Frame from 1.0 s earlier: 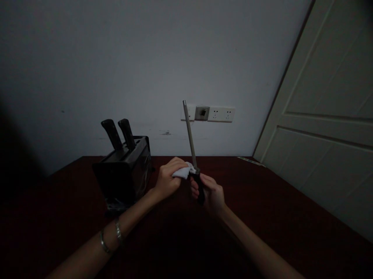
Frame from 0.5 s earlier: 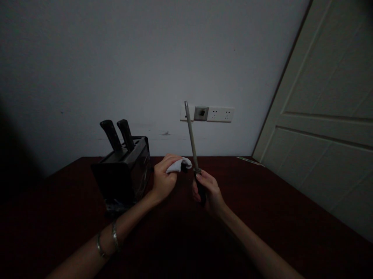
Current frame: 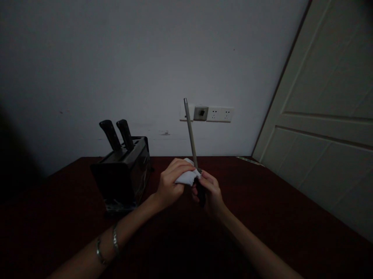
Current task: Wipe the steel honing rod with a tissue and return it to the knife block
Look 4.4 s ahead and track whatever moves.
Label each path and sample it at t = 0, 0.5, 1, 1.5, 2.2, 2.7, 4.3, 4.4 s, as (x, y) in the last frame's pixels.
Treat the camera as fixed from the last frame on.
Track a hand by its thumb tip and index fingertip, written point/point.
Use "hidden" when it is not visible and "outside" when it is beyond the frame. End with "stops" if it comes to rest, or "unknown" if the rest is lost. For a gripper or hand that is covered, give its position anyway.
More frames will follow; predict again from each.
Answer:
steel honing rod with black handle: (194, 152) (192, 153) (192, 156) (198, 159) (193, 157) (191, 159) (199, 157) (200, 157)
white tissue: (188, 175) (188, 179) (184, 176) (169, 161) (187, 176) (182, 172) hidden hidden
left hand: (186, 175)/(198, 172) (190, 179)/(197, 176) (183, 176)/(190, 179) (168, 162)/(175, 159) (184, 178)/(197, 175) (178, 176)/(190, 173) unknown
right hand: (197, 176)/(196, 178) (196, 177)/(196, 178) (197, 177)/(196, 182) (196, 175)/(199, 182) (192, 180)/(190, 180) (192, 178)/(190, 181) (201, 171)/(194, 170) (201, 170)/(195, 170)

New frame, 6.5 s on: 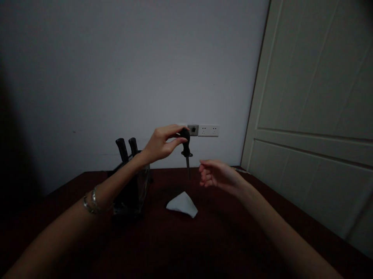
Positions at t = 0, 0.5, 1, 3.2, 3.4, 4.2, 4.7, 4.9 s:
steel honing rod with black handle: (187, 154) (185, 167) (179, 172) (130, 115) (127, 116) (123, 122) (125, 124) (125, 127)
left hand: (186, 140)/(190, 133) (185, 133)/(189, 129) (178, 133)/(183, 128) (80, 200)/(86, 196) stops
right hand: (199, 161)/(199, 171) (191, 141)/(188, 141) (174, 151)/(169, 150) (120, 91)/(127, 91) (118, 94)/(125, 94) (115, 100)/(121, 100) (116, 103)/(122, 102) (116, 106)/(122, 105)

